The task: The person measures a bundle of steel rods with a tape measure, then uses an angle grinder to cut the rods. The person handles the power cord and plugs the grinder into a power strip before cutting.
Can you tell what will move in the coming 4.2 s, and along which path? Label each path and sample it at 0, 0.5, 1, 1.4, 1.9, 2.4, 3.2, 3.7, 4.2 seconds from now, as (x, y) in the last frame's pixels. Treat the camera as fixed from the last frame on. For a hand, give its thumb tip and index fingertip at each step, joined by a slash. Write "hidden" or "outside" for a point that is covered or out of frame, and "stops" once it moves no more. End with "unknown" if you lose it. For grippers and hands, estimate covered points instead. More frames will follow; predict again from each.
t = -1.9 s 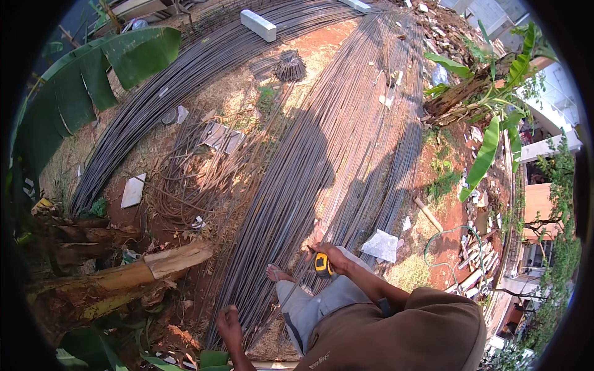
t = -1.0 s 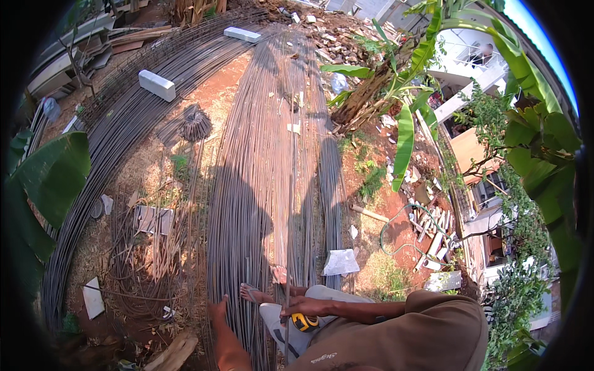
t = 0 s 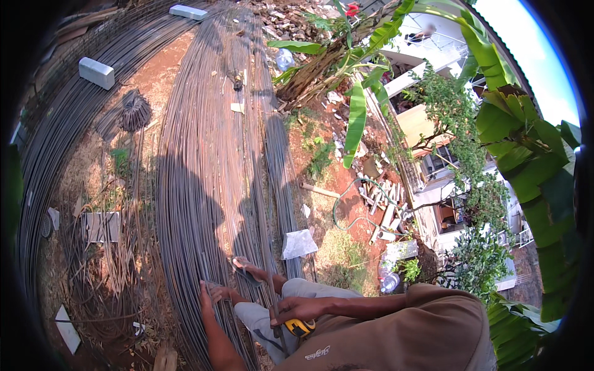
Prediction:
yellow and black tape measure: (300, 326) (267, 329) (265, 302) (248, 181) (236, 137) (229, 132) (221, 137) (215, 144) (189, 136)
pair of long steel rods: (275, 311) (241, 305) (226, 296) (224, 215) (225, 176) (218, 179) (227, 227) (200, 217) (170, 212)
left hand: (200, 280)/(213, 285) (250, 286)/(241, 287) (231, 282)/(231, 288) (240, 280)/(239, 283) (249, 280)/(247, 282) (244, 289)/(238, 293) (223, 276)/(228, 280) (201, 274)/(198, 275) (167, 275)/(163, 277)
right hand: (274, 323)/(274, 325) (241, 323)/(241, 317) (241, 311)/(250, 310) (237, 163)/(235, 171) (225, 124)/(214, 134) (212, 123)/(213, 128) (207, 136)/(211, 142) (201, 141)/(205, 147) (176, 132)/(178, 139)

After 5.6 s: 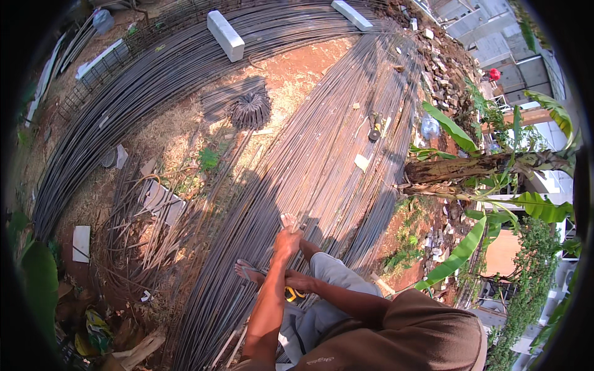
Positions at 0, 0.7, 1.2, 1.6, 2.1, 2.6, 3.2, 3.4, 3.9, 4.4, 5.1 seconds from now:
yellow and black tape measure: (292, 294) (327, 219) (314, 213) (335, 217) (334, 219) (369, 172) (368, 184) (377, 190) (331, 275) (332, 279) (368, 185)
pair of long steel rods: (278, 271) (289, 254) (284, 256) (320, 235) (311, 248) (343, 220) (344, 213) (349, 224) (308, 287) (312, 270) (339, 213)
left hand: (300, 231)/(294, 231) (248, 338)/(245, 337) (252, 334)/(247, 333) (329, 238)/(312, 237) (324, 238)/(316, 240) (341, 239)/(329, 245) (335, 250)/(325, 259) (340, 260)/(329, 268) (285, 346)/(278, 348) (322, 279)/(312, 273) (318, 277)/(308, 282)
right hand: (278, 285)/(270, 279) (319, 201)/(312, 199) (306, 191)/(300, 197) (331, 196)/(328, 202) (324, 200)/(320, 207) (369, 148)/(360, 150) (362, 159)/(355, 162) (369, 160)/(367, 165) (320, 254)/(315, 252) (312, 266)/(308, 264) (358, 160)/(348, 157)

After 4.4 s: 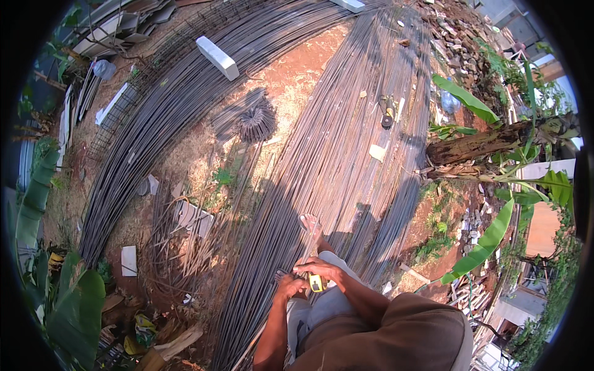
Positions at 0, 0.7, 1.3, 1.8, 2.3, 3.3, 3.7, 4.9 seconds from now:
yellow and black tape measure: (316, 282) (351, 190) (311, 297) (307, 325) (335, 257) (362, 45) outside outside
pair of long steel rods: (299, 274) (316, 222) (293, 286) (290, 310) (289, 294) (311, 111) outside outside
left hand: (307, 281)/(303, 275) (293, 281)/(289, 285) (262, 344)/(261, 346) (240, 358)/(237, 357) (259, 359)/(254, 354) (293, 169)/(280, 182) (345, 33)/(335, 38) outside
right hand: (295, 271)/(295, 268) (335, 167)/(331, 164) (287, 278)/(289, 270) (284, 298)/(285, 287) (309, 213)/(307, 219) (341, 12)/(343, 23) outside outside

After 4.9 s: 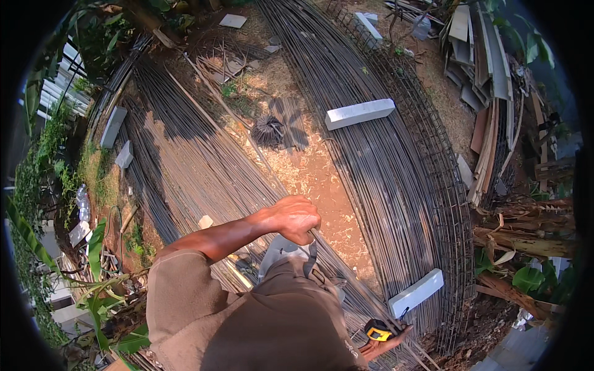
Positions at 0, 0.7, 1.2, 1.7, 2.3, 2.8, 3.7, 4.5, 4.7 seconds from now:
yellow and black tape measure: (379, 331) outside (461, 359) (467, 316) (463, 205) (427, 141) (397, 127) (386, 132) (380, 135)
pair of long steel rods: (348, 274) (473, 339) (479, 310) (481, 234) (464, 178) (427, 136) (395, 114) (388, 119) (393, 199)
left hand: (305, 236)/(304, 227) (448, 309)/(447, 303) (460, 266)/(461, 254) (460, 180)/(457, 170) (436, 94)/(435, 90) (392, 63)/(394, 60) (373, 71)/(372, 70) (368, 84)/(368, 82) (376, 95)/(379, 91)
right hand: (413, 329)/(404, 327) outside (487, 364)/(483, 357) (498, 317)/(493, 312) (481, 206)/(475, 205) (446, 145)/(438, 144) (412, 131)/(406, 132) (399, 131)/(394, 134) (390, 131)/(385, 133)

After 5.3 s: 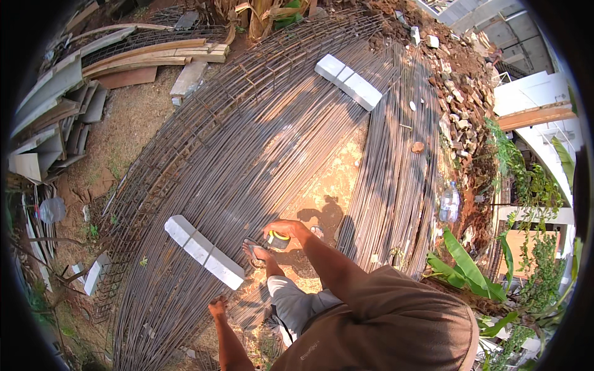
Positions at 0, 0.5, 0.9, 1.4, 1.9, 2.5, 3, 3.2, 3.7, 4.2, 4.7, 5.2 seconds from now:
yellow and black tape measure: (278, 239) (391, 214) (415, 226) (425, 209) (466, 112) (457, 114) (458, 73) (466, 49) (460, 22) (455, 15) (461, 3) (464, 5)
left hand: (222, 292)/(221, 294) (288, 254)/(287, 254) (313, 183)/(316, 187) (411, 53)/(409, 54) (410, 100)/(408, 103) (439, 24)/(438, 25) (427, 43)/(427, 43) (432, 44)/(432, 44) (458, 18)/(458, 19) (453, 12)/(453, 12) outside outside
right hand: (263, 233)/(266, 237) (393, 206)/(389, 208) (417, 214)/(413, 218) (424, 195)/(418, 199) (467, 107)/(465, 113) (455, 107)/(453, 112) (458, 70)/(458, 72) (463, 45)/(462, 47) (460, 20)/(459, 20) (453, 13)/(451, 14) (460, 0)/(459, 2) (463, 3)/(462, 4)

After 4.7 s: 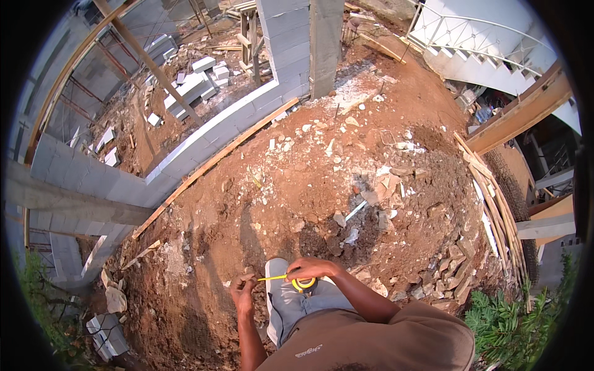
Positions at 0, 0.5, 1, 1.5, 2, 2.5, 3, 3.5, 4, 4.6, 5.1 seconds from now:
yellow and black tape measure: (303, 282) (308, 172) (322, 94) (378, 76) (417, 54) (439, 42) (449, 37) (457, 35) (459, 46) (448, 30) (436, 19)
left hand: (252, 279)/(252, 276) (224, 134)/(224, 138) (300, 38)/(296, 44) (323, 44)/(318, 49) (388, 27)/(384, 30) (425, 27)/(425, 27) (426, 24)/(423, 24) (444, 20)/(443, 22) (444, 35)/(444, 36) (436, 25)/(436, 24) (425, 14)/(425, 15)
right hand: (288, 280)/(291, 278) (297, 162)/(298, 171) (317, 83)/(312, 97) (368, 62)/(368, 71) (411, 46)/(411, 53) (437, 39)/(437, 44) (445, 32)/(446, 36) (453, 34)/(453, 37) (453, 43)/(454, 47) (443, 27)/(444, 31) (431, 16)/(432, 20)

